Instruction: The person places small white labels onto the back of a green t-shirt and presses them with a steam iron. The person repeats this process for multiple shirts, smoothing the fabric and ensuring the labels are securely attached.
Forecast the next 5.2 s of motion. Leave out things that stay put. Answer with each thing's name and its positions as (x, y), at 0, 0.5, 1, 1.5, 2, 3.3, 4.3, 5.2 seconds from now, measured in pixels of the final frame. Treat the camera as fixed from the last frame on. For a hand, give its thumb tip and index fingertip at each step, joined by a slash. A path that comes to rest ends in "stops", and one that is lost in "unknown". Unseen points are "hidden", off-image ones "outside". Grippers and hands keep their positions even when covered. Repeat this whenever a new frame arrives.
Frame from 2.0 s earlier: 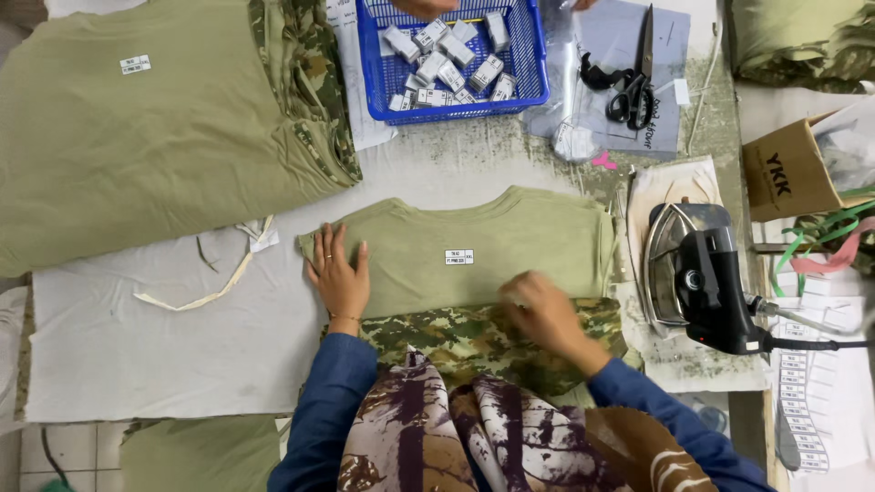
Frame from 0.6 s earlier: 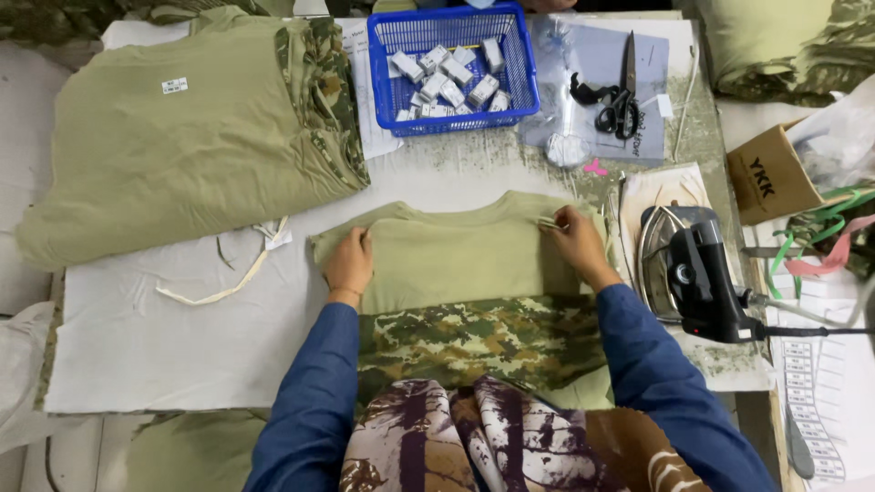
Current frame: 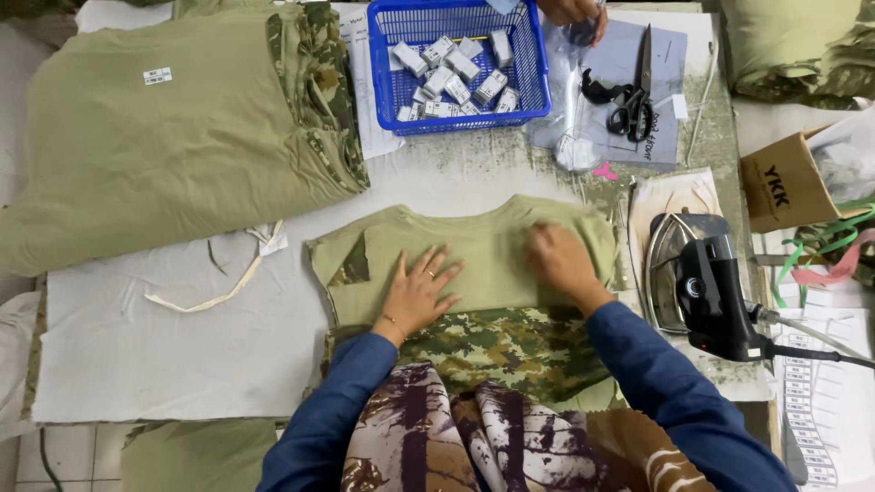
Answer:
black steam iron: (700, 284) (700, 284) (700, 284) (700, 284) (700, 284) (700, 284) (705, 279) (516, 254)
small white label: hidden hidden hidden (580, 151) (467, 240) (470, 261) stops
left hand: (462, 297)/(466, 262) (424, 259)/(408, 227) (400, 245)/(381, 216) (481, 267)/(484, 248) (463, 242)/(465, 224) (455, 268)/(411, 227) (393, 246)/(367, 222) (341, 249)/(311, 233)
right hand: (531, 250)/(533, 235) (529, 227)/(537, 202) (578, 151)/(590, 142) (582, 154)/(591, 147) (493, 244)/(498, 231) (481, 263)/(502, 249) (670, 216)/(737, 217) (472, 250)/(493, 219)

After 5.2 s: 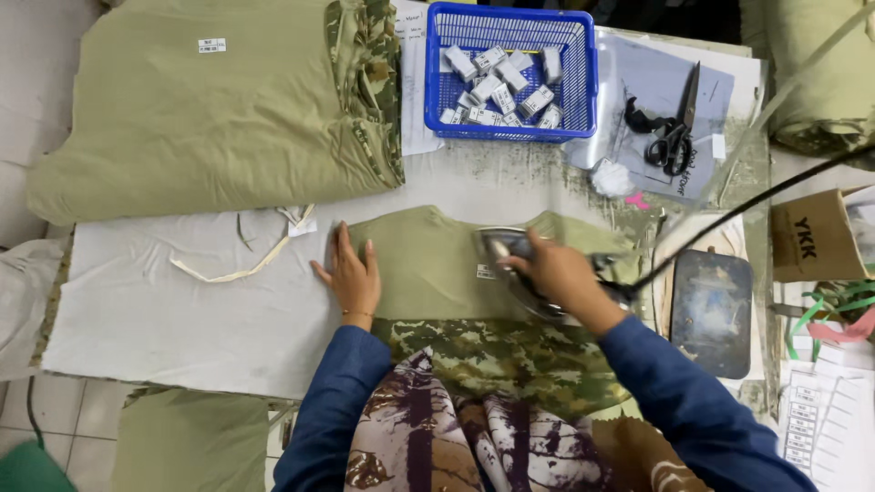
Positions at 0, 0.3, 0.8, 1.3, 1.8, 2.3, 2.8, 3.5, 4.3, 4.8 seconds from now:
black steam iron: (544, 273) (712, 310) (728, 320) stops
green t-shirt: hidden hidden (485, 368) (484, 358) (494, 276) (493, 271) stops
small white label: hidden hidden hidden hidden hidden hidden hidden hidden (525, 231) (500, 292)
left hand: (370, 244)/(343, 225) (371, 243)/(349, 223) (490, 372)/(485, 357) (419, 363)/(425, 349) (415, 237)/(400, 235) (411, 222)/(398, 202) (424, 246)/(405, 217) (397, 234)/(377, 210) (520, 256)/(512, 231) (502, 287)/(495, 284)
right hand: (503, 264)/(526, 236) (713, 257)/(745, 265) (488, 375)/(497, 366) (556, 357)/(553, 348) (570, 249)/(582, 254) (577, 226)/(592, 213) (542, 305)/(544, 269) (617, 173)/(623, 167) (537, 237)/(532, 210) (510, 300)/(512, 291)

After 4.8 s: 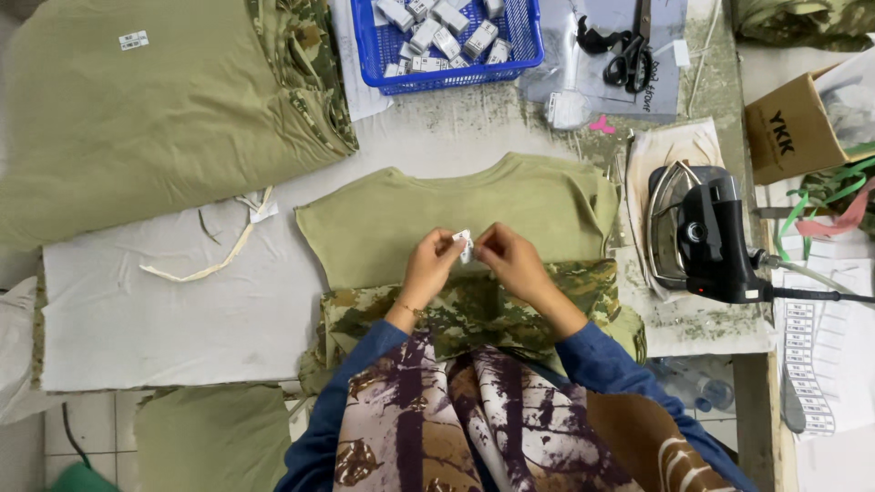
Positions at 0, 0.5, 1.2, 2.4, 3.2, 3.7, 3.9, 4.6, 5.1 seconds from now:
black steam iron: (700, 232) (700, 232) (700, 232) (506, 217) (690, 228) (704, 228) stops
green t-shirt: hidden hidden hidden hidden hidden (457, 312) (458, 309) (452, 223) (452, 220)
small white label: (463, 245) (464, 244) (459, 220) hidden (450, 223) (450, 223) (450, 223) hidden hidden
left hand: (465, 240)/(460, 238) (458, 243)/(437, 208) (442, 233)/(399, 189) (349, 217)/(336, 197) (347, 217)/(339, 200) (468, 340)/(453, 306) (440, 328)/(442, 308) (358, 196)/(353, 196) (420, 239)/(420, 206)
right hand: (474, 251)/(476, 242) (472, 242)/(472, 234) (471, 217)/(493, 201) (463, 239)/(479, 203) (702, 176)/(731, 188) (470, 304)/(468, 307) (475, 331)/(477, 310) (542, 177)/(548, 176) (501, 245)/(504, 205)

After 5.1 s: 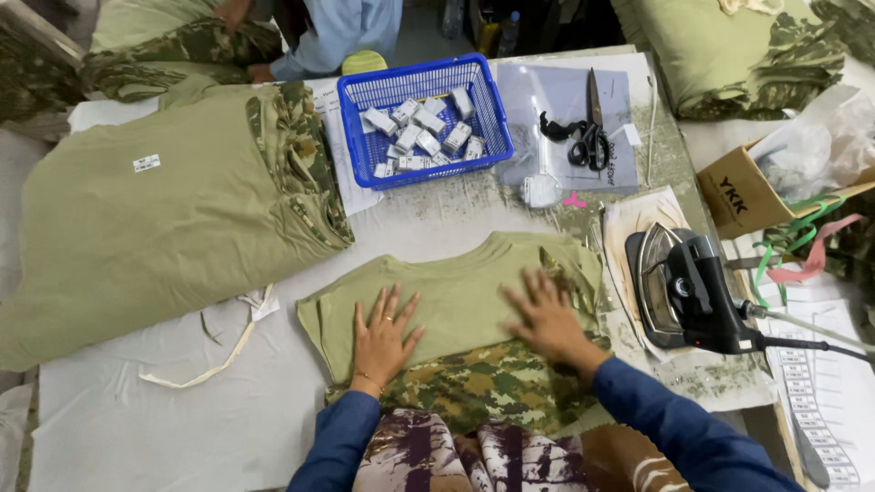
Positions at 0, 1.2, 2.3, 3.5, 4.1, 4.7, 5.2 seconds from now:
black steam iron: (688, 288) (688, 288) (688, 288) (670, 289) (489, 299) (686, 297) (683, 291)
small white label: hidden (432, 300) (459, 306) (452, 310) stops
left hand: (423, 326)/(420, 294) (446, 295)/(450, 302) (448, 316)/(399, 280) (375, 315)/(347, 295) (352, 318)/(329, 301) (407, 338)/(383, 316) (447, 403)/(445, 391)
right hand: (501, 326)/(499, 286) (449, 333)/(445, 294) (472, 307)/(492, 297) (667, 245)/(700, 250) (454, 298)/(476, 271) (601, 285)/(640, 258) (497, 397)/(499, 387)

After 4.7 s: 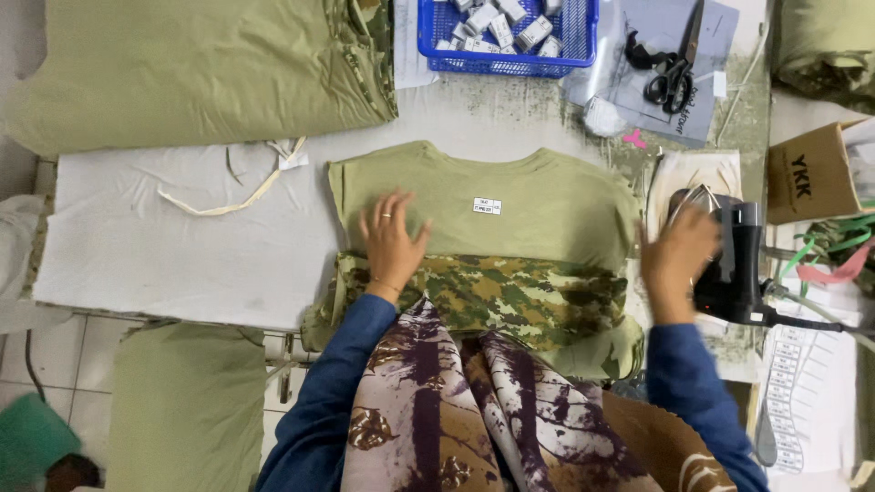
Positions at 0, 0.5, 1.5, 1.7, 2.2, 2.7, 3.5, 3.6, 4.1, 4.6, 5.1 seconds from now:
black steam iron: (722, 254) (720, 249) (720, 249) (720, 249) (720, 249) (720, 249) (720, 249) (720, 249) (720, 249) (645, 210) (558, 201)
green t-shirt: hidden (481, 291) (476, 215) stops
small white label: hidden hidden hidden hidden hidden (486, 180) (479, 211) stops
left hand: (430, 222)/(412, 194) (451, 297)/(451, 286) (418, 157)/(400, 151) (469, 234)/(470, 208) (437, 198)/(431, 168) (498, 214)/(484, 172) (464, 210)/(423, 166) (466, 209)/(422, 165) (458, 207)/(428, 165) (391, 186)/(371, 164) (409, 240)/(405, 218)
right hand: (639, 223)/(693, 202) (501, 302)/(507, 293) (580, 168)/(604, 163) (528, 217)/(537, 192) (610, 124)/(615, 111) (488, 224)/(498, 170) (494, 212)/(516, 203) (490, 211)/(513, 201) (560, 194)/(585, 181) (616, 194)/(645, 178) (526, 189)/(551, 173)

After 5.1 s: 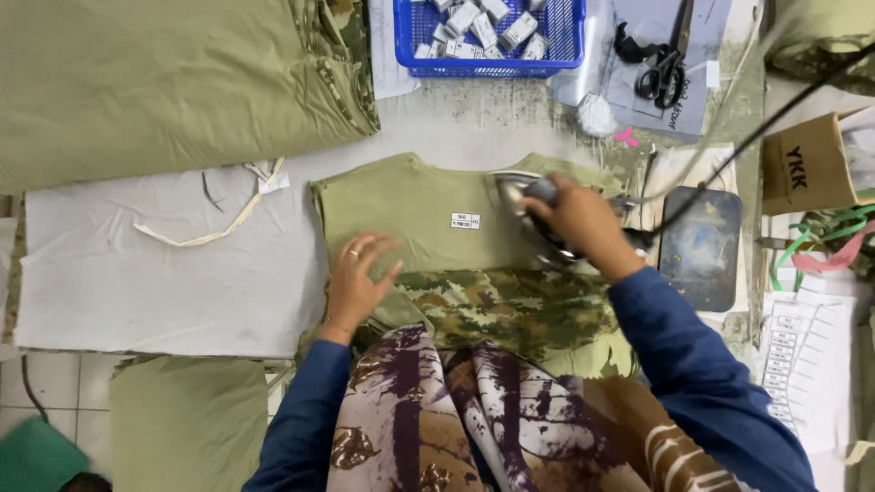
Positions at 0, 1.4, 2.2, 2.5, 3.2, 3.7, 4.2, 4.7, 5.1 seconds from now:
black steam iron: (554, 219) (728, 261) stops
small white label: hidden hidden hidden hidden hidden hidden (598, 114) (482, 206) (477, 231)
left hand: (402, 264)/(397, 242) (384, 170)/(378, 170) (430, 213)/(426, 177) (429, 214)/(424, 179) (430, 215)/(425, 178) (429, 213)/(423, 178) (428, 214)/(423, 178) (479, 218)/(483, 198) (473, 232)/(450, 194)
right hand: (519, 206)/(545, 186) (575, 191)/(587, 177) (535, 199)/(538, 197) (496, 256)/(496, 222) (606, 121)/(609, 117) (595, 126)/(603, 116) (605, 120)/(611, 118) (498, 200)/(494, 191) (490, 234)/(490, 223)

